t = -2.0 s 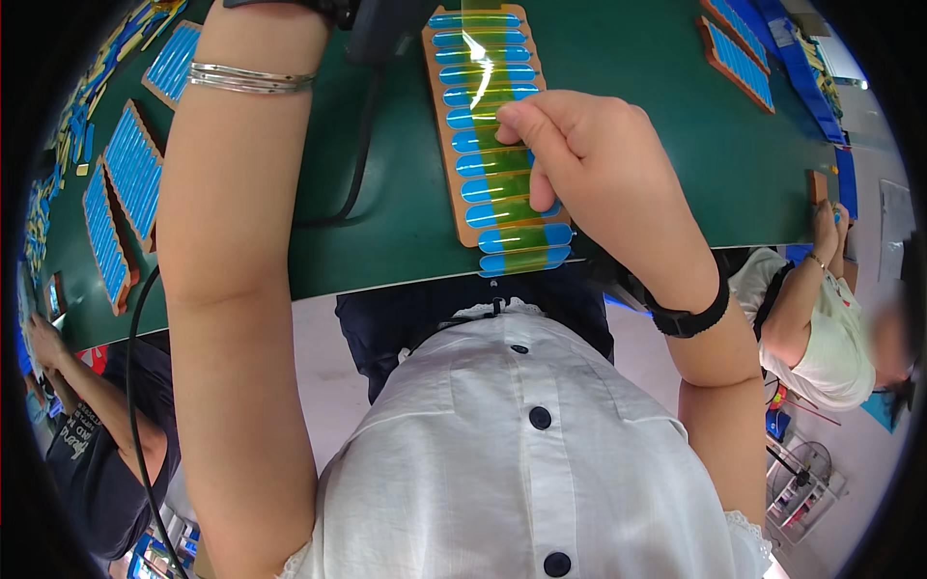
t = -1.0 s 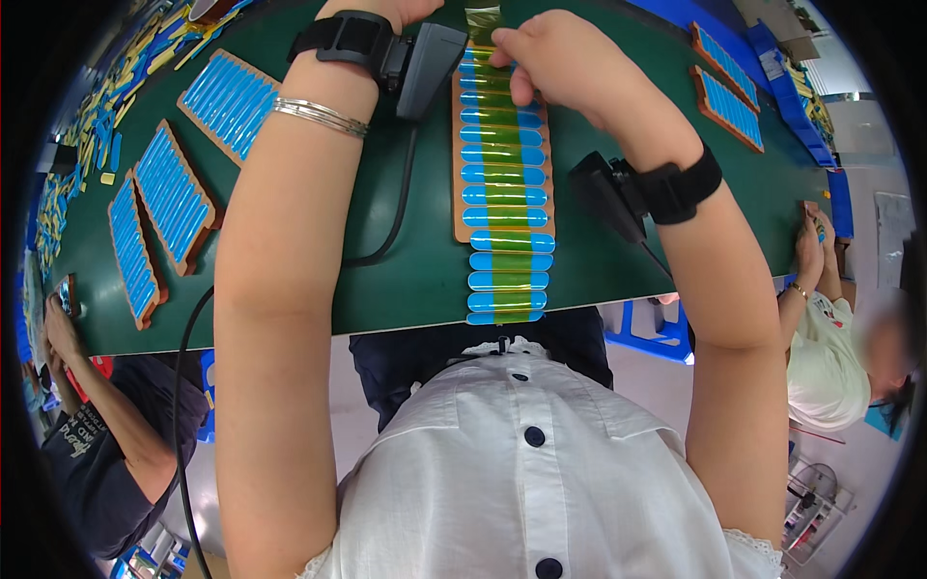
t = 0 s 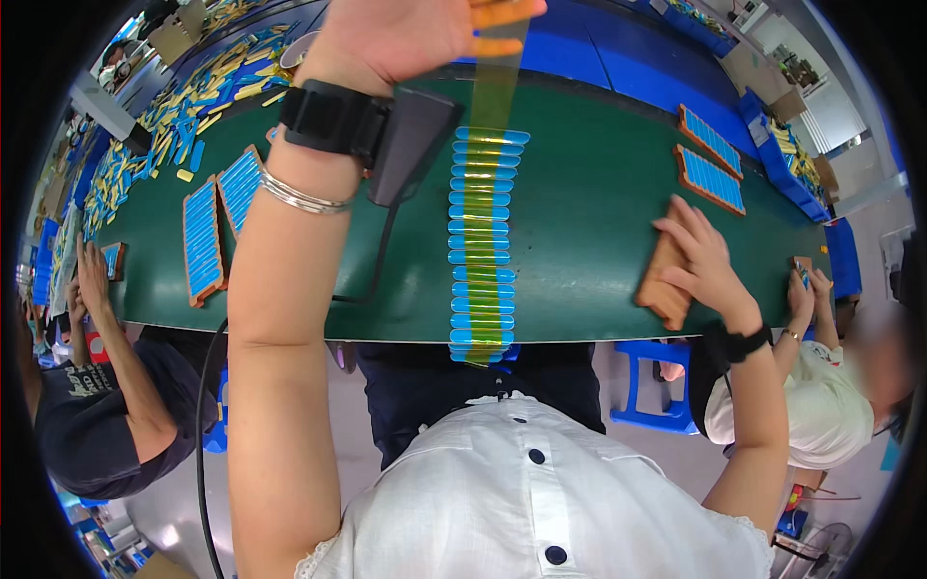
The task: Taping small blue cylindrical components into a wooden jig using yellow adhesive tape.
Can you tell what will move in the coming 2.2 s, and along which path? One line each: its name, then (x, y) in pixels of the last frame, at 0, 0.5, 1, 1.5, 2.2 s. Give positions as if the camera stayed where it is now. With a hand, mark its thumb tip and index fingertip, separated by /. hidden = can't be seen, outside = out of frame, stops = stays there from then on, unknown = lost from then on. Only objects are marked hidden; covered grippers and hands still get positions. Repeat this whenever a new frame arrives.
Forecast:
yellow tape strip with blue components: (484, 217) (489, 224) (564, 322) (569, 412) (536, 185)
grooved wooden jig: (672, 268) (718, 268) stops
left hand: outside outside/(560, 18) (613, 136)/(616, 134) (491, 142)/(607, 221) unknown
right hand: (655, 277)/(658, 223) (520, 234)/(513, 203) (551, 363)/(541, 335) (557, 486)/(553, 484) (427, 133)/(416, 121)

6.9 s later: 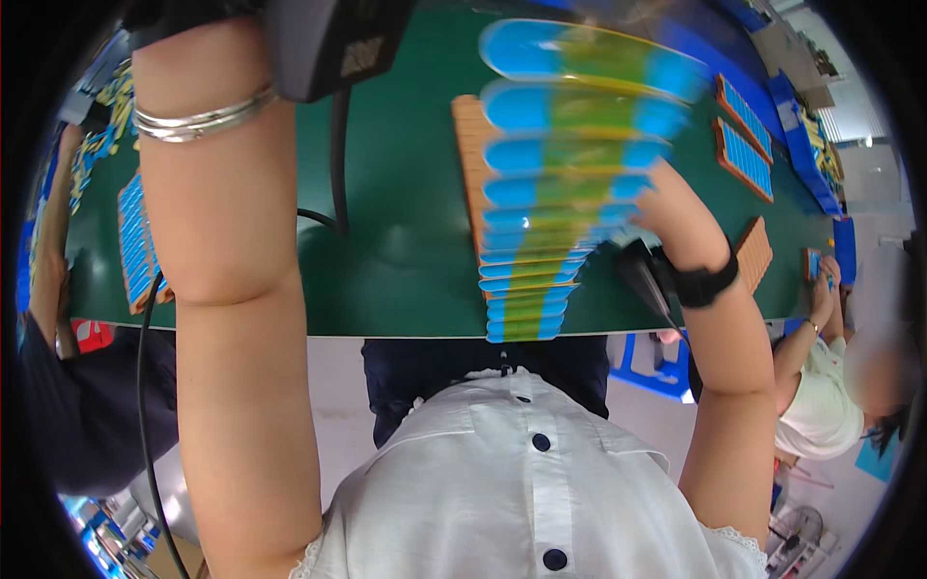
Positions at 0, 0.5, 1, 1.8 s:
yellow tape strip with blue components: hidden (481, 209) (634, 387) (780, 260)
grooved wooden jig: (485, 181) (403, 144) (284, 106) hidden
right hand: (548, 168)/(546, 133) (526, 55)/(444, 119) (570, 469)/(565, 457) (726, 185)/(731, 119)

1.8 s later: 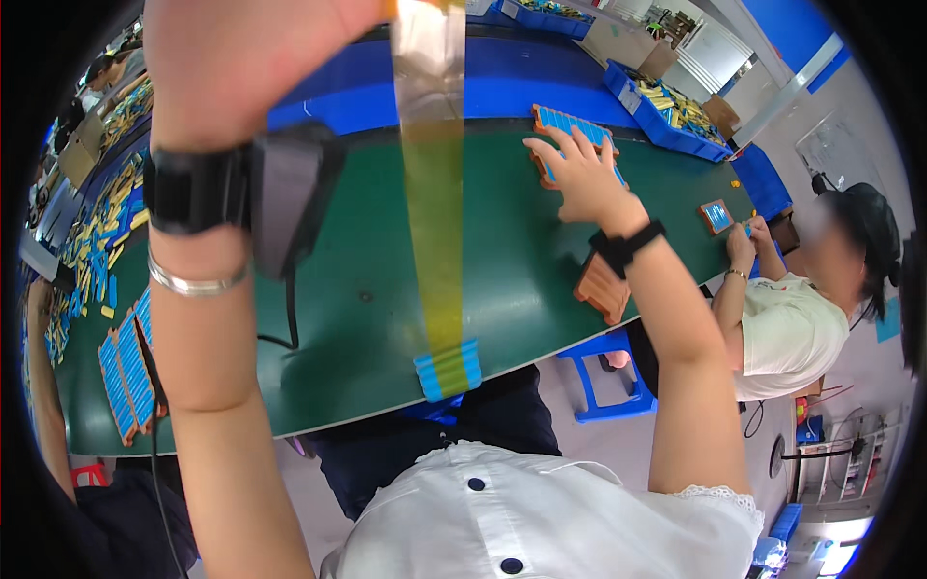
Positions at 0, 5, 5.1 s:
yellow tape strip with blue components: (439, 261) (370, 326) (369, 326)
grooved wooden jig: (579, 169) (623, 261) (625, 260)
right hand: (569, 202)/(540, 142) (616, 257)/(615, 211) (617, 253)/(618, 208)

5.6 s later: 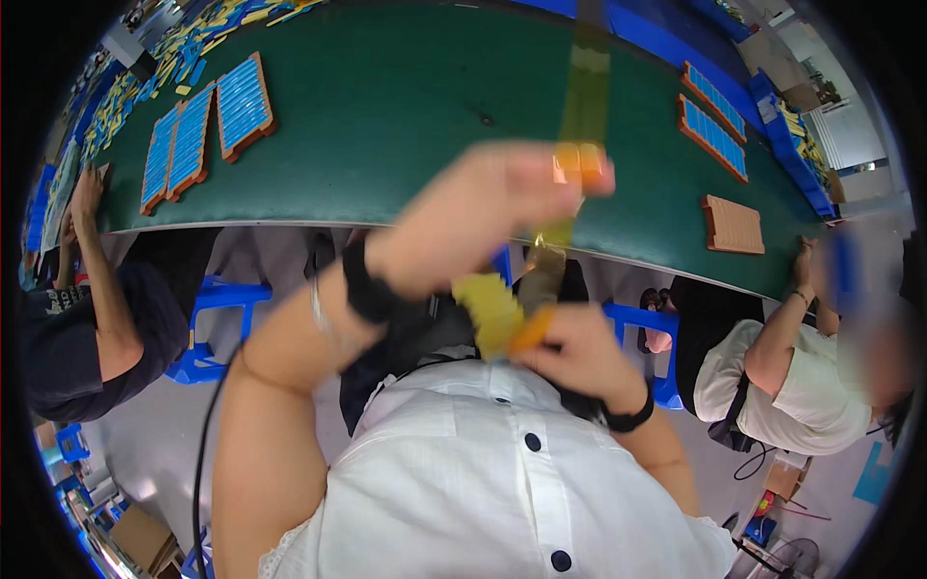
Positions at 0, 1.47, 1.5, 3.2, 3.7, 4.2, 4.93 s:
yellow tape strip with blue components: (540, 282) (557, 98) (549, 100) (520, 108) (520, 107) (518, 107) (513, 111)
grooved wooden jig: (713, 138) (552, 116) (540, 118) (492, 157) stops
right hand: (520, 359)/(514, 346) (511, 62)/(523, 49) (495, 58)/(504, 43) (513, 201)/(524, 147) (514, 188)/(529, 123) (517, 168)/(526, 100) (518, 153)/(515, 91)

